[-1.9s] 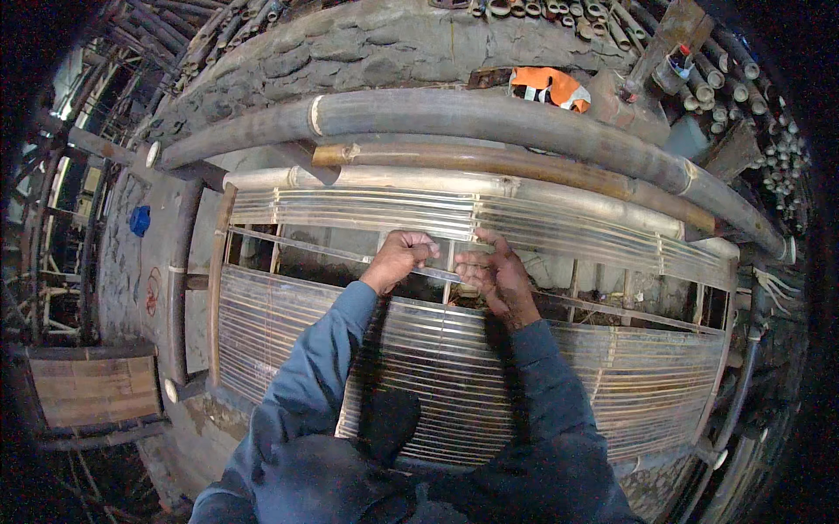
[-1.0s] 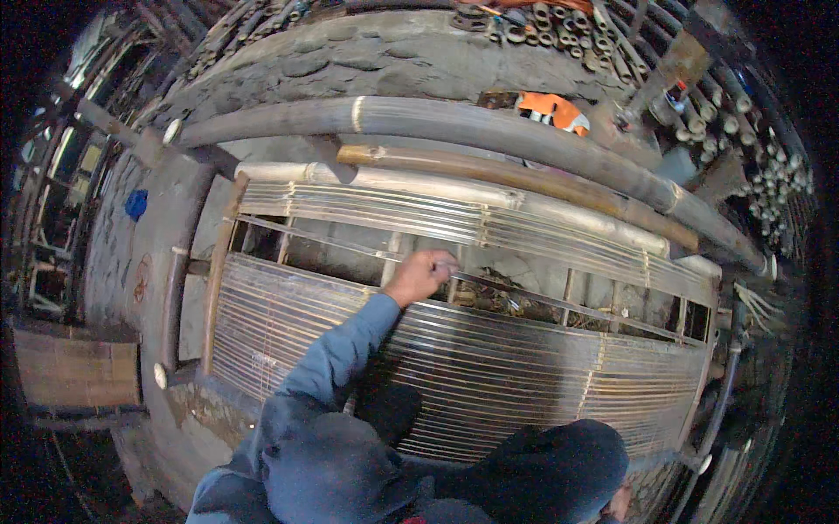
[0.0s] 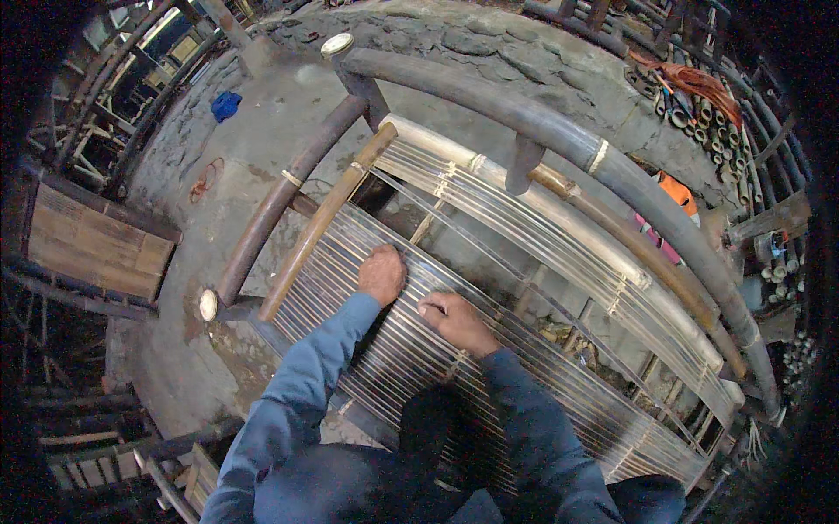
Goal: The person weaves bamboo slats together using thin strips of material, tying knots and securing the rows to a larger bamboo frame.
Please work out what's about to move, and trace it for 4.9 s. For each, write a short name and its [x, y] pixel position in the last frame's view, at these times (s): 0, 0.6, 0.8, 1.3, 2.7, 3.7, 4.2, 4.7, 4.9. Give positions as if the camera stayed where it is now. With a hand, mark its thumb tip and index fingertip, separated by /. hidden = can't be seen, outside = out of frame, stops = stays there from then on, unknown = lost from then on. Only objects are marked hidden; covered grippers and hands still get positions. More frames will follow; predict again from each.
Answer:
thin binding strip: [414, 301] [452, 278] [455, 291] [486, 252] [427, 220] [416, 214] [410, 204] [433, 238] [468, 248]
left hand: [397, 265]/[391, 263] [436, 273]/[434, 259] [441, 279]/[424, 279] [410, 238]/[399, 234] [411, 209]/[412, 213] [397, 178]/[402, 174] [407, 152]/[412, 148] [377, 193]/[375, 187] [425, 252]/[424, 239]
right hand: [423, 308]/[424, 306] [475, 288]/[464, 290] [481, 303]/[472, 305] [586, 252]/[577, 267] [449, 227]/[442, 216] [429, 234]/[430, 213] [414, 230]/[414, 221] [481, 256]/[476, 267] [564, 253]/[556, 271]

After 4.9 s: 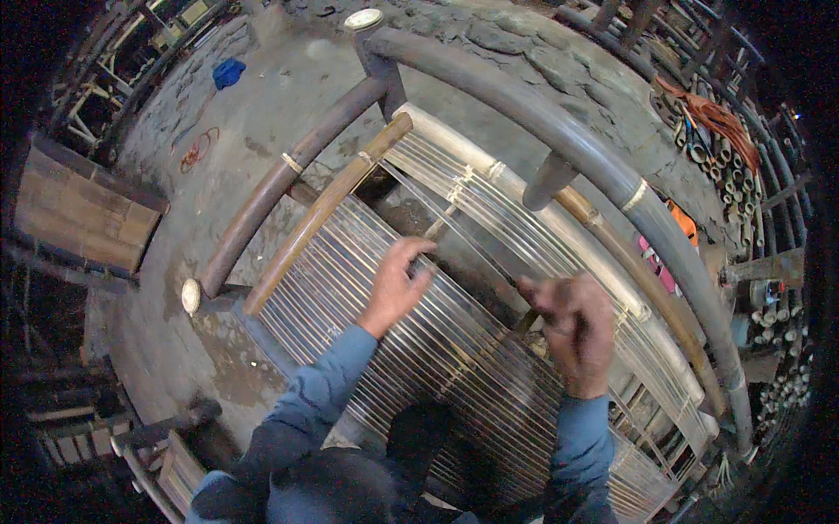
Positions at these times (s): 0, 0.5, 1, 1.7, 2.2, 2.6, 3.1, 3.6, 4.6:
thin binding strip: [478, 269] hidden hidden [409, 240] [412, 265] [426, 260] [638, 325] [639, 423] [444, 333]
left hand: [426, 262]/[426, 247] [464, 280]/[474, 290] [442, 367]/[439, 379] [378, 226]/[380, 223] [389, 273]/[395, 272] [390, 274]/[395, 274] [381, 244]/[383, 239] [402, 247]/[406, 240] [473, 397]/[472, 387]
right hand: [586, 295]/[574, 311] [716, 458]/[714, 451] [536, 287]/[534, 276] [436, 243]/[437, 248] [432, 265]/[434, 269] [460, 249]/[461, 264] [715, 380]/[713, 368] [733, 489]/[739, 473] [460, 311]/[448, 317]

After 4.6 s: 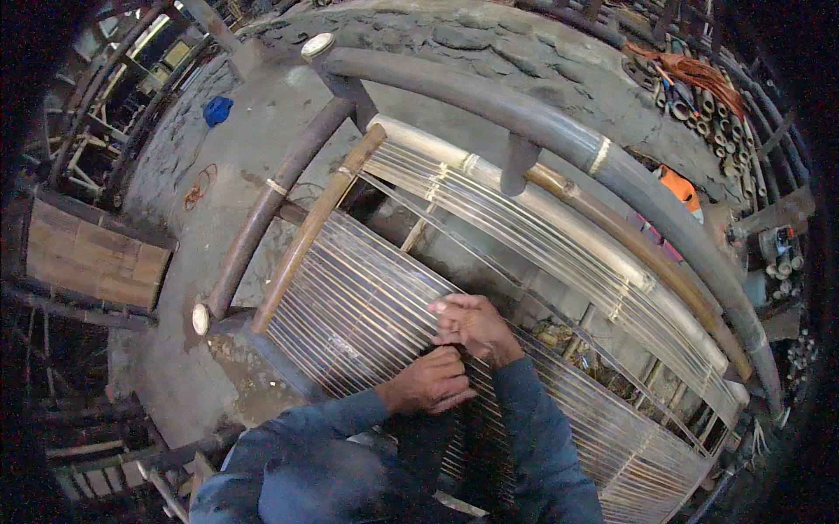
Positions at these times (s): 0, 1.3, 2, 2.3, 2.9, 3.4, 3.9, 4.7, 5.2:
thin binding strip: [433, 327] [431, 321] [476, 306] [446, 280] [412, 250] [411, 238] [529, 305] [556, 389] [521, 355]
long thin bamboo slat: [537, 299] [516, 319] [515, 325] [500, 312] [469, 294] [516, 322] stops
left hand: [469, 388]/[466, 379] [404, 240]/[401, 230] [380, 235]/[381, 233] [394, 247]/[392, 243] [401, 243]/[408, 238] [407, 223]/[405, 230] [401, 234]/[400, 233] [438, 286]/[434, 275] [459, 419]/[458, 414]
right hand: [446, 305]/[437, 312] [448, 364]/[449, 366] [530, 341]/[534, 340] [494, 254]/[486, 249] [416, 251]/[415, 247] [420, 246]/[419, 242] [701, 400]/[687, 387] [686, 502]/[676, 494] [576, 322]/[580, 310]

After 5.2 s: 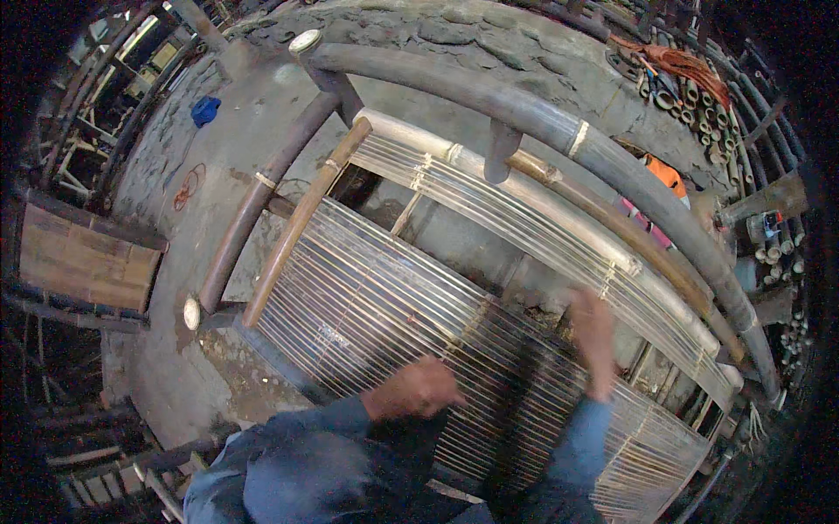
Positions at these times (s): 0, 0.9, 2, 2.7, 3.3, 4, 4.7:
thin binding strip: [514, 336] [461, 287] [433, 297] [486, 254] [411, 230] [417, 219] [439, 252]
long thin bamboo slat: [531, 255] [526, 255] [516, 304] [503, 300] [457, 269] [514, 298] [514, 298]
left hand: [454, 404]/[453, 399] [405, 211]/[402, 182] [386, 220]/[378, 225] [394, 214]/[397, 214] [393, 222]/[402, 215] [386, 187]/[385, 195] [403, 205]/[394, 218]
right hand: [568, 305]/[572, 295] [496, 314]/[491, 319] [468, 340]/[464, 339] [584, 293]/[570, 287] [424, 233]/[429, 231] [457, 214]/[444, 215] [499, 297]/[495, 303]

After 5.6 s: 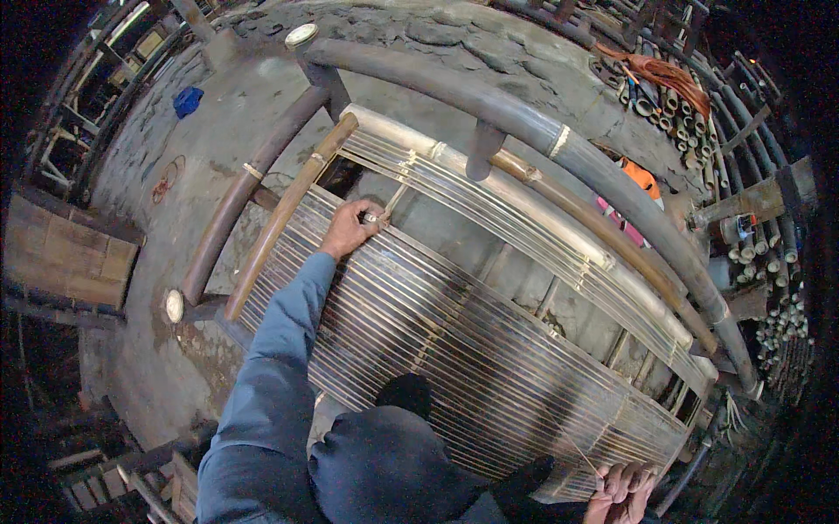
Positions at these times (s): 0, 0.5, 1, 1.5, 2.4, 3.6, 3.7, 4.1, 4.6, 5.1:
thin binding strip: [570, 441] [557, 457] [430, 333] [429, 318] [392, 273] [374, 221] [372, 225] [376, 231] [379, 234] [379, 238]
left hand: [375, 225]/[377, 212] [412, 293]/[402, 289] [454, 392]/[448, 383] [386, 299]/[389, 292] [398, 288]/[407, 287] [369, 217]/[370, 211] [367, 220]/[368, 216] [371, 229]/[374, 231] stops
right hand: [651, 481]/[634, 490] [641, 489]/[638, 500] [607, 395]/[618, 390] [472, 315]/[468, 320] [391, 255]/[390, 260] [378, 216]/[376, 225] [377, 218]/[374, 225] [381, 232]/[381, 229] [387, 236]/[389, 236] [383, 238]/[388, 243]

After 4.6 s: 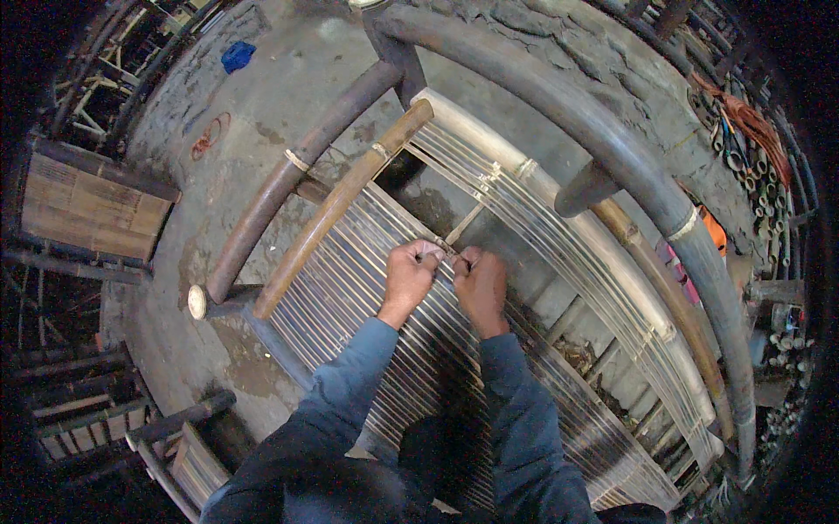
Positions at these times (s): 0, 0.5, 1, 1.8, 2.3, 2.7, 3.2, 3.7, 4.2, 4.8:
thin binding strip: [447, 255] [447, 261] [442, 244] [448, 260] [443, 265] [457, 256] [414, 319] [456, 335] [525, 341] [506, 345]
long thin bamboo slat: [570, 282] [570, 282] [570, 282] [570, 282] [570, 282] [570, 282] [570, 282] [570, 282] [568, 282] [543, 316]
left hand: [440, 254]/[442, 257] [436, 256]/[438, 253] [438, 240]/[442, 235] [442, 248]/[446, 251] [441, 247]/[440, 254] [431, 248]/[437, 255] [397, 277]/[399, 261] [443, 285]/[454, 291] [456, 204]/[455, 176] [438, 213]/[429, 214]
right hand: [456, 261]/[458, 260] [452, 263]/[456, 269] [451, 235]/[445, 244] [451, 251]/[451, 254] [450, 282]/[461, 273] [472, 265]/[473, 270] [445, 381]/[438, 372] [465, 419]/[461, 408] [584, 405]/[582, 402] [552, 412]/[546, 407]

